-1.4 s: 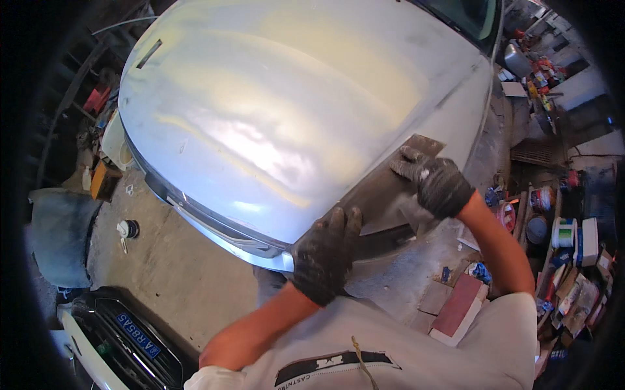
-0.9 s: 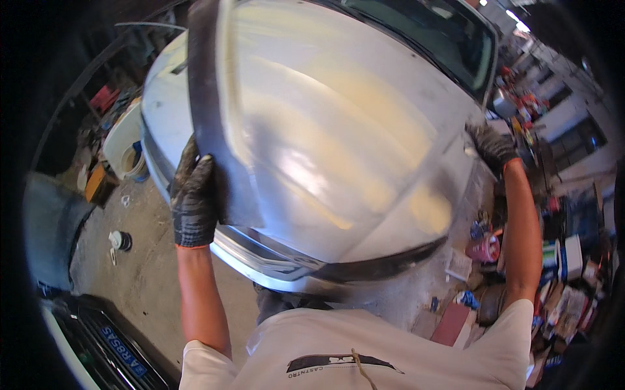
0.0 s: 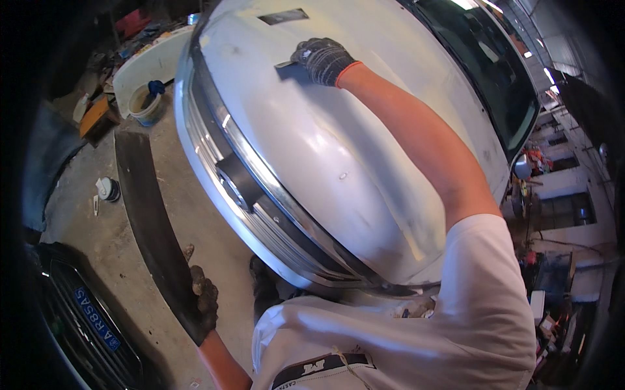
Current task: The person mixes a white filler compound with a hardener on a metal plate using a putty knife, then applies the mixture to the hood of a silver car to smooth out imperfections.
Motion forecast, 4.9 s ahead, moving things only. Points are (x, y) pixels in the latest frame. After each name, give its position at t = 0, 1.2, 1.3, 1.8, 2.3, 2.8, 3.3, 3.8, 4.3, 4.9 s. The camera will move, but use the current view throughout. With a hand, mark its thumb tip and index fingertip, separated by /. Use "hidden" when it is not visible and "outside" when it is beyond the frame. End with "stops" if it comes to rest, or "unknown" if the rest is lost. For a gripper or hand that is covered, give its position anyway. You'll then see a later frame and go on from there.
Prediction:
long dark flexible metal spreader: (154, 232) (272, 170) (278, 171) (371, 217) (325, 230) (181, 183) (204, 139) (286, 125) (318, 130) (227, 166)
small metal putty knife: (291, 70) (398, 264) (401, 268) (437, 239) (373, 186) (356, 39) (388, 89) (444, 161) (457, 203) (435, 105)
left hand: (180, 272)/(205, 252) (250, 216)/(293, 211) (259, 218)/(299, 213) (328, 250)/(331, 267) (315, 242)/(333, 244) (203, 247)/(235, 238) (216, 219)/(238, 196) (276, 205)/(319, 204) (290, 193)/(334, 196) (228, 240)/(265, 213)
right hand: (309, 64)/(298, 64) (402, 281)/(395, 265) (404, 285)/(398, 270) (431, 269)/(438, 247) (389, 213)/(370, 196) (368, 41)/(355, 37) (407, 94)/(388, 86) (451, 169)/(439, 164) (459, 217)/(452, 204) (442, 114)/(428, 106)

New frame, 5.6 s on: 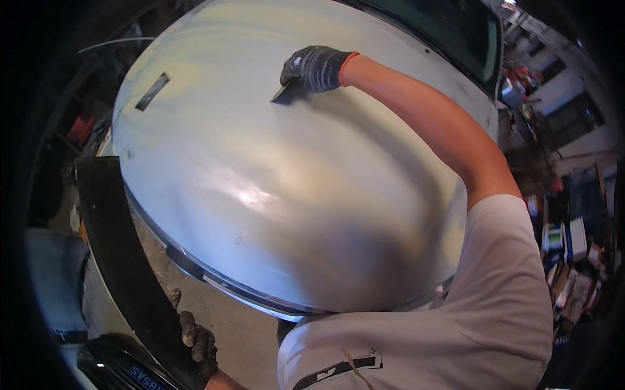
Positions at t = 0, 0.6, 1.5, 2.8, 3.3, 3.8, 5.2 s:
long dark flexible metal spreader: (125, 273) (144, 263) (155, 271) (102, 220) (107, 210) (103, 209) (103, 202)
small metal putty knife: (284, 90) (415, 162) (455, 201) (272, 240) (286, 236) (281, 221) (251, 238)
left hand: (150, 326)/(176, 292) (181, 330)/(217, 294) (171, 338)/(204, 304) (115, 268)/(118, 258) (119, 270)/(121, 260) (115, 271)/(118, 262) (114, 269)/(119, 257)
right hand: (304, 82)/(286, 84) (429, 175)/(408, 170) (467, 195)/(453, 186) (270, 264)/(258, 239) (292, 264)/(275, 243) (286, 234)/(290, 221) (256, 260)/(257, 231)

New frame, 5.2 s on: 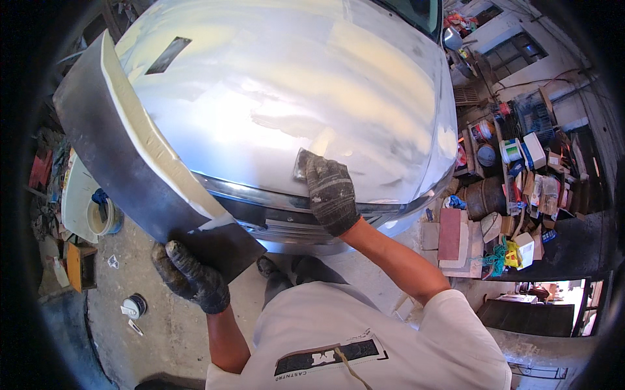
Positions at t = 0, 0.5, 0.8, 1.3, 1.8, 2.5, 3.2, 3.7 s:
long dark flexible metal spreader: (140, 166) (138, 162) (130, 176) (121, 190) (105, 233) (220, 204) (246, 197) (130, 211)
small metal putty knife: (306, 166) (339, 143) (319, 132) (313, 187) (342, 148) (329, 149) (339, 168) (131, 173)
left hand: (171, 246)/(169, 233) (173, 243)/(174, 231) (165, 252)/(165, 241) (162, 254)/(158, 242) (155, 274)/(153, 246) (226, 269)/(256, 244) (244, 261)/(274, 239) (133, 238)/(160, 236)
right hand: (314, 185)/(311, 158) (352, 160)/(348, 139) (325, 147)/(328, 133) (328, 194)/(316, 173) (350, 168)/(349, 149) (345, 152)/(332, 148) (354, 168)/(347, 167) (156, 177)/(136, 168)

